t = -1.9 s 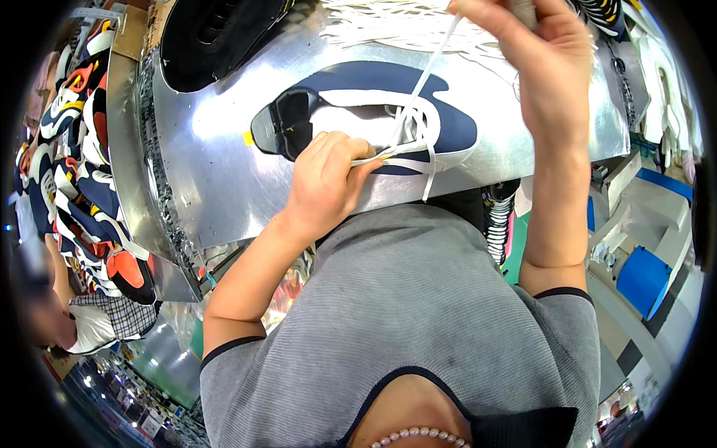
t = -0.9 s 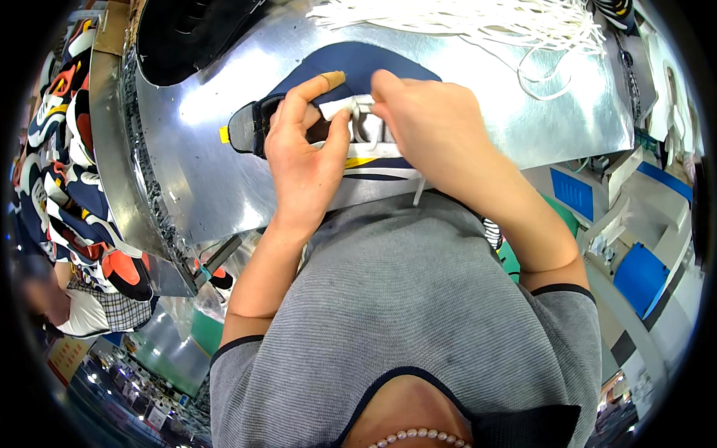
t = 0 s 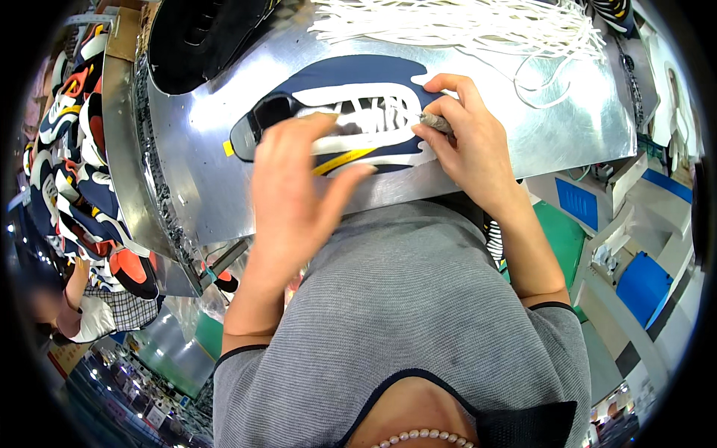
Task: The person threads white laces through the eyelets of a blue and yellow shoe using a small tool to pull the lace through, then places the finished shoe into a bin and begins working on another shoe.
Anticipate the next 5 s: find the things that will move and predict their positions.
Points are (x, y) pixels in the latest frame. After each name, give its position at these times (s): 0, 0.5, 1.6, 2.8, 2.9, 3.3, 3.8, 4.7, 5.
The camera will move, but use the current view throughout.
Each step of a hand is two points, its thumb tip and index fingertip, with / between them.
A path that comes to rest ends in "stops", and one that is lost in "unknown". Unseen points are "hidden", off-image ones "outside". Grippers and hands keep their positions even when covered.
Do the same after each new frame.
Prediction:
navy, white and yellow shoe upper: (342, 115) (296, 56) (325, 95) (328, 97) (330, 98) (336, 97) (336, 95) (326, 109) (332, 109)
white shoelace: (381, 115) (361, 84) (367, 92) (377, 86) (377, 89) (385, 78) (385, 78) (354, 128) (369, 119)
small lacing hook tool: (437, 123) (446, 205) (413, 112) (408, 63) (407, 66) (436, 114) (420, 132) (370, 116) (411, 53)
left hand: (356, 157)/(328, 114) (330, 87)/(308, 81) (346, 114)/(345, 93) (371, 127)/(356, 106) (372, 119)/(356, 100) (373, 115)/(350, 103) (375, 115)/(349, 108) (349, 143)/(350, 137) (357, 144)/(356, 137)
right hand: (419, 125)/(433, 112) (424, 220)/(416, 196) (385, 129)/(383, 119) (376, 67)/(385, 51) (373, 71)/(383, 53) (411, 108)/(426, 92) (407, 132)/(413, 130) (379, 126)/(374, 114) (401, 68)/(399, 51)

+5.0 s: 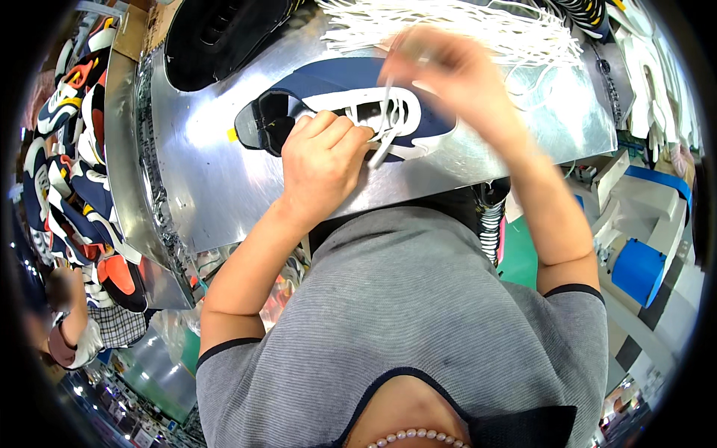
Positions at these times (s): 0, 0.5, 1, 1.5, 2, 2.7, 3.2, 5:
white shoelace: (384, 115) (385, 109) (383, 113) (382, 120) (352, 116) (388, 118) (372, 122) (394, 117)
small lacing hook tool: (423, 58) (422, 72) (403, 76) (416, 109) (419, 101) (423, 91) (390, 114) (413, 143)
left hand: (367, 143)/(368, 135) (370, 126)/(340, 78) (373, 102)/(341, 80) (365, 110)/(347, 78) (344, 105)/(342, 80) (374, 112)/(336, 68) (372, 112)/(355, 75) (379, 140)/(367, 123)
right hand: (416, 70)/(413, 57) (394, 89)/(388, 86) (376, 87)/(376, 87) (398, 108)/(405, 102) (361, 106)/(368, 86) (402, 91)/(405, 80) (391, 112)/(384, 104) (399, 140)/(410, 139)

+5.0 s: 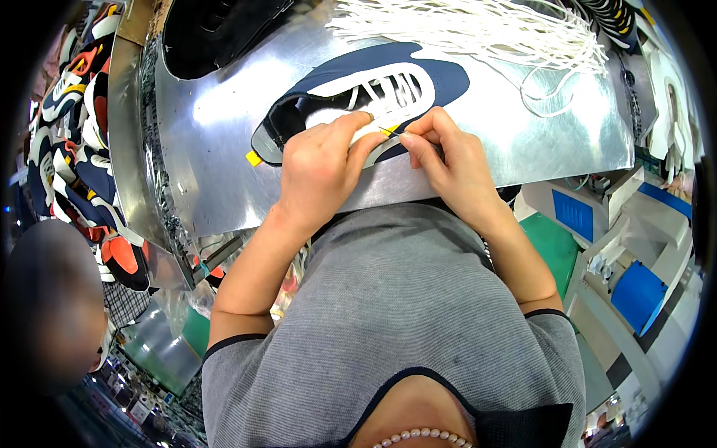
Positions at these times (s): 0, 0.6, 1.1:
navy, white and yellow shoe upper: (358, 103) (363, 114) (356, 124)
small lacing hook tool: (417, 142) (436, 66) (438, 79)
left hand: (381, 138)/(368, 120) (373, 152)/(366, 115) (306, 201)/(282, 177)
right hand: (402, 139)/(415, 138) (417, 55)/(417, 54) (410, 80)/(415, 61)

